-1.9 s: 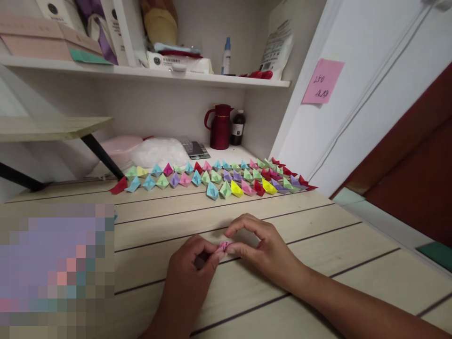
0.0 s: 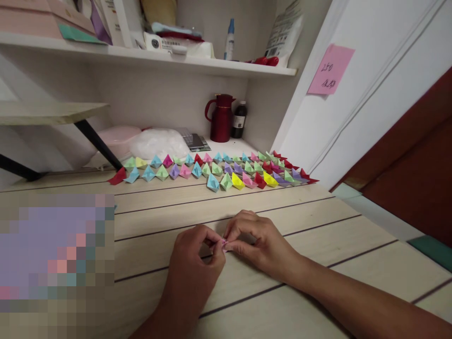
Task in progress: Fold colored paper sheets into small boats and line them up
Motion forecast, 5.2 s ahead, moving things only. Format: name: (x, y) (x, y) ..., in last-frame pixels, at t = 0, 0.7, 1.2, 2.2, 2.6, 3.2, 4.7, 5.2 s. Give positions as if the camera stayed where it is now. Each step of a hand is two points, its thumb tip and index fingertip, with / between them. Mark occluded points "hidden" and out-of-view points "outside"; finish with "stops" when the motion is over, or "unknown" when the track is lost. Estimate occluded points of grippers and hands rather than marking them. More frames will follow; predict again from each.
left hand: (216, 245)/(221, 249) (207, 245)/(217, 247) (214, 241)/(222, 234) (215, 243)/(219, 249) (217, 241)/(218, 241) (215, 244)/(220, 250) (217, 230)/(211, 258) (209, 235)/(213, 223)
right hand: (223, 246)/(230, 251) (222, 245)/(226, 234) (221, 244)/(228, 245) (230, 242)/(227, 237) (224, 238)/(228, 240) (224, 240)/(230, 245) (233, 228)/(232, 232) (234, 232)/(232, 234)

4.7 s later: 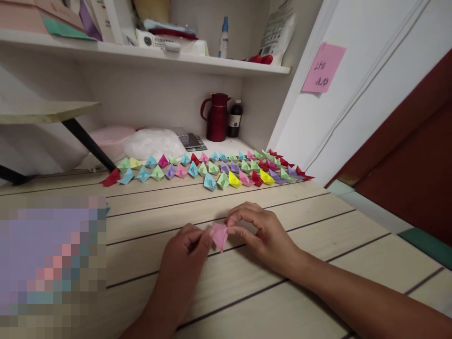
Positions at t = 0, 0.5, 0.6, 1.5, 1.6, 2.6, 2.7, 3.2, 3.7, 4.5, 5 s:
pink folded paper boat: (220, 236) (217, 235) (218, 235) (222, 238) (223, 237) (223, 245) (221, 244) (222, 244) (224, 242) (223, 240) (224, 245)
left hand: (214, 229)/(208, 258) (206, 235)/(210, 223) (209, 236)/(212, 223) (210, 234)/(214, 229) (218, 237)/(219, 225) (218, 252)/(219, 233) (217, 253)/(220, 236) (215, 249)/(223, 243) (216, 244)/(222, 248) (216, 240)/(222, 244) (214, 246)/(219, 249)
right hand: (230, 228)/(230, 232) (231, 231)/(229, 233) (232, 231)/(230, 234) (235, 231)/(232, 233) (235, 230)/(232, 233) (232, 249)/(223, 231) (231, 250)/(223, 232) (223, 248)/(225, 243) (224, 246)/(222, 231) (226, 239)/(227, 243) (224, 245)/(227, 252)

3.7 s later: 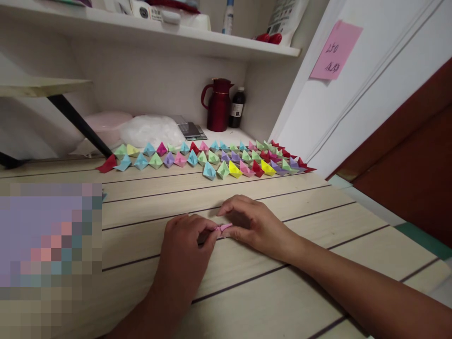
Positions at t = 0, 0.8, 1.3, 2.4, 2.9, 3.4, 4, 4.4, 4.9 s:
pink folded paper boat: (222, 229) (221, 226) (222, 232) (221, 233) stops
left hand: (214, 230)/(220, 234) (214, 226)/(220, 230) (212, 232)/(217, 236) (211, 229)/(216, 236) (209, 231)/(213, 234) (207, 231)/(212, 233) (207, 227)/(211, 231) (206, 225)/(209, 229) (208, 227)/(214, 230)
right hand: (221, 233)/(220, 218) (224, 225)/(225, 229) (222, 231)/(225, 238) (221, 236)/(223, 229) (222, 238)/(223, 240) (226, 233)/(226, 239) (221, 234)/(223, 232) (221, 231)/(224, 234) (224, 237)/(226, 235)

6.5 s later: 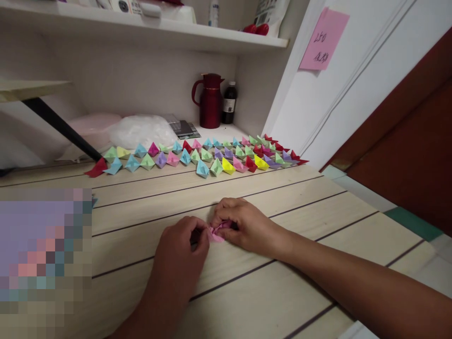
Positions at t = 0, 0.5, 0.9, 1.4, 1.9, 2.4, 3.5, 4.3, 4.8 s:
pink folded paper boat: (217, 232) (215, 241) (214, 235) (214, 234) (213, 235) (214, 232) (216, 236) (217, 237) (222, 243)
left hand: (204, 233)/(209, 235) (198, 236)/(210, 227) (202, 240)/(213, 227) (204, 237)/(208, 231) (201, 241)/(209, 234) (201, 234)/(211, 233) (209, 236)/(207, 230) (210, 244)/(212, 230) (212, 247)/(221, 245)
right hand: (221, 231)/(214, 233) (216, 237)/(209, 240) (218, 229)/(213, 233) (217, 231)/(213, 233) (220, 230)/(214, 232) (216, 230)/(212, 229) (217, 233)/(215, 230) (215, 238)/(217, 235) (216, 237)/(218, 237)

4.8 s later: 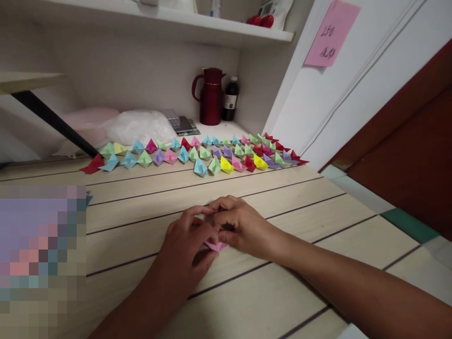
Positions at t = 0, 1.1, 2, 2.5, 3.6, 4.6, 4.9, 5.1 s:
pink folded paper boat: (217, 244) (207, 228) (206, 221) (206, 216) (208, 223) (210, 219) (207, 218) (199, 209)
left hand: (206, 248)/(215, 246) (202, 230)/(199, 238) (202, 228)/(194, 240) (199, 224)/(190, 236) (209, 229)/(208, 228) (202, 220)/(203, 236) (206, 216)/(205, 238) (196, 210)/(198, 237)
right hand: (212, 238)/(213, 238) (208, 226)/(213, 234) (209, 226)/(217, 220) (212, 222)/(221, 212) (211, 222)/(211, 198) (206, 223)/(208, 230) (217, 202)/(208, 235) (208, 215)/(198, 241)

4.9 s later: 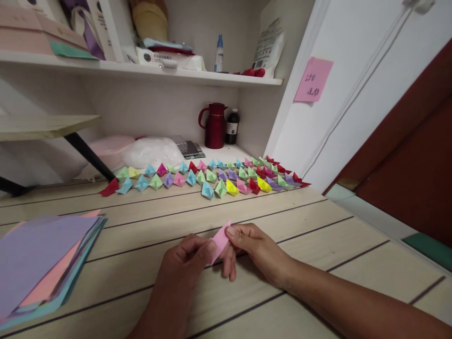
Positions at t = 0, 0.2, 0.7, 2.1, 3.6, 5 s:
pink folded paper boat: (220, 242) (213, 233) (217, 238) (214, 245) (227, 252) (231, 255)
left hand: (220, 240)/(219, 263) (211, 233)/(213, 261) (213, 236)/(216, 257) (206, 258)/(213, 254) (219, 270)/(224, 271) (219, 269)/(224, 275)
right hand: (229, 226)/(221, 261) (222, 239)/(211, 266) (212, 252)/(217, 272) (233, 244)/(228, 234) (227, 235)/(224, 236) (232, 252)/(224, 238)

